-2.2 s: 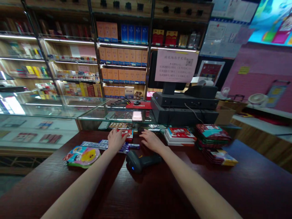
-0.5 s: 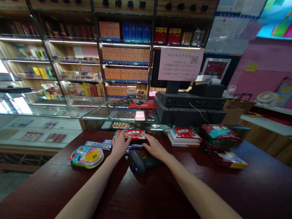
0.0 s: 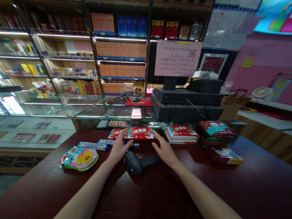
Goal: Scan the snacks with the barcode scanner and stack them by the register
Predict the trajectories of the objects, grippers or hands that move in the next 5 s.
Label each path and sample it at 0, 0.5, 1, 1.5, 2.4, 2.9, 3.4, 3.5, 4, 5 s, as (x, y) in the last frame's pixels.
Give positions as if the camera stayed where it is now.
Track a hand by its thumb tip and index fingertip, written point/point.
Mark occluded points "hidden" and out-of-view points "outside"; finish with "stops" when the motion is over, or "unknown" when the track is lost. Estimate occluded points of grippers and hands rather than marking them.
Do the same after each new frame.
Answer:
red snack packet: (140, 133) (142, 133) (143, 137) (146, 134) (141, 138) (133, 133) (126, 130) stops
black barcode scanner: (139, 163) (139, 163) (139, 163) (139, 163) (139, 163) (139, 163) (139, 164) (139, 163) (140, 160) (142, 150)
left hand: (132, 141)/(128, 130) (130, 141)/(129, 131) (130, 140)/(130, 137) (132, 141)/(128, 128) (130, 143)/(131, 128) (125, 140)/(123, 126) (118, 138)/(116, 125) stops
right hand: (154, 143)/(152, 130) (157, 143)/(155, 132) (158, 142)/(155, 138) (159, 137)/(158, 134) (156, 137)/(155, 133) (151, 150)/(150, 137) (148, 173)/(142, 150) (147, 172)/(141, 151) (145, 167)/(141, 152) (147, 159)/(144, 148)

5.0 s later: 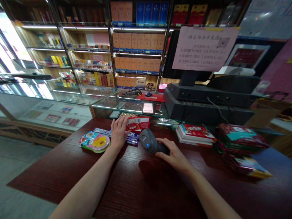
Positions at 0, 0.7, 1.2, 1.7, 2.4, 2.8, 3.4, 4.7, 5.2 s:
red snack packet: (137, 123) (137, 123) (137, 123) (140, 124) (147, 130) (147, 131) (150, 128) (153, 129) (154, 131)
black barcode scanner: (152, 144) (149, 150) (144, 157) stops
left hand: (129, 129)/(129, 116) (128, 129)/(128, 116) (129, 129)/(128, 116) (130, 129)/(130, 116) (136, 132)/(139, 121) (135, 133)/(138, 120) (137, 131)/(138, 123) (140, 134)/(139, 127) (139, 134)/(139, 127)
right hand: (156, 153)/(154, 141) (154, 159)/(151, 143) (150, 166)/(146, 149) (149, 161)/(147, 146) (161, 139)/(161, 128) (160, 140)/(160, 128) (161, 138)/(164, 126) (164, 139)/(169, 126) (164, 143)/(170, 124)

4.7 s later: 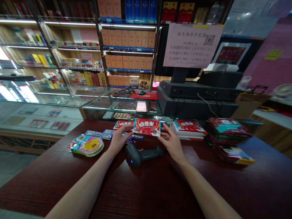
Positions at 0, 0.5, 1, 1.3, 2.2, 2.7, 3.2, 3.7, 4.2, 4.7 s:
red snack packet: (147, 127) (148, 129) (146, 131) (145, 132) (156, 127) (175, 126) (180, 126) (181, 125) (185, 125) (186, 126)
left hand: (134, 133)/(133, 126) (133, 134)/(133, 127) (133, 134)/(133, 120) (132, 134)/(133, 121) (143, 131)/(146, 118) (164, 133)/(166, 119) (173, 133)/(171, 122) (175, 130)/(172, 120) (177, 128)/(175, 119) (177, 129)/(177, 121)
right hand: (158, 137)/(162, 123) (159, 141)/(163, 121) (160, 140)/(159, 123) (160, 139)/(154, 126) (173, 135)/(169, 125) (194, 133)/(188, 121) (198, 135)/(191, 123) (199, 133)/(192, 122) (201, 127)/(193, 121) (198, 129)/(192, 121)

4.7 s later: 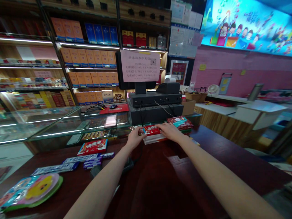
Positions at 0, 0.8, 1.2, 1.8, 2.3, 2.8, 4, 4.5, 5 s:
red snack packet: (93, 147) (93, 147) (93, 147) (93, 147) (93, 147) (93, 147) (95, 147) (104, 143) (110, 140)
left hand: (145, 136)/(144, 129) (146, 135)/(145, 129) (142, 135)/(142, 129) (121, 140)/(123, 133) (101, 146)/(103, 139) (89, 152)/(90, 144) (84, 152)/(83, 143) (92, 151)/(93, 140) (97, 151)/(98, 140)
right hand: (161, 131)/(155, 126) (161, 130)/(156, 126) (160, 131)/(154, 126) (143, 137)/(137, 134) (127, 143)/(120, 139) (113, 149)/(107, 145) (103, 151)/(97, 142) (115, 147)/(110, 137) (125, 146)/(121, 136)

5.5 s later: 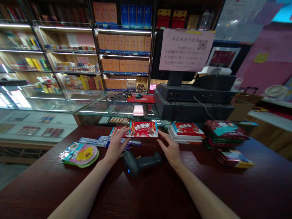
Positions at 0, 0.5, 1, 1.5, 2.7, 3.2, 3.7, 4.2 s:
red snack packet: (144, 129) (144, 132) (147, 133) (144, 135) (138, 134) (134, 131) (131, 130) (130, 129)
black barcode scanner: (138, 164) (138, 164) (138, 164) (138, 164) (138, 164) (138, 164) (137, 164) (141, 152)
left hand: (129, 137)/(131, 130) (129, 138)/(131, 135) (130, 139)/(132, 129) (131, 140)/(129, 124) (128, 140)/(128, 126) (126, 139)/(125, 124) (123, 138)/(123, 123) (122, 137)/(122, 123)
right hand: (159, 140)/(157, 131) (161, 140)/(157, 135) (162, 137)/(160, 133) (159, 134)/(158, 132) (156, 141)/(155, 132) (148, 174)/(141, 148) (145, 171)/(139, 154) (147, 160)/(143, 146)

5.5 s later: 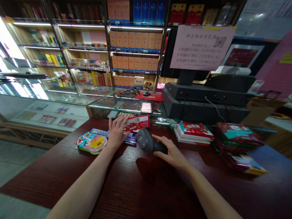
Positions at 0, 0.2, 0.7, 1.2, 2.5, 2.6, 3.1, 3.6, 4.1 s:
red snack packet: (136, 123) (137, 122) (137, 123) (140, 125) (146, 132) (146, 132) (147, 129) (148, 128) (150, 129)
black barcode scanner: (150, 143) (144, 151) (140, 156) stops
left hand: (128, 130)/(128, 116) (128, 130)/(128, 116) (129, 130)/(129, 117) (131, 131)/(132, 118) (133, 134)/(137, 121) (133, 134)/(137, 121) (134, 132)/(134, 119) (135, 127)/(135, 125) (136, 129)/(136, 128)
right hand: (154, 152)/(152, 137) (151, 159)/(147, 142) (148, 165)/(143, 148) (151, 151)/(148, 140) (158, 141)/(158, 129) (157, 142)/(157, 129) (158, 141)/(159, 128) (160, 136)/(159, 129) (163, 134)/(162, 132)

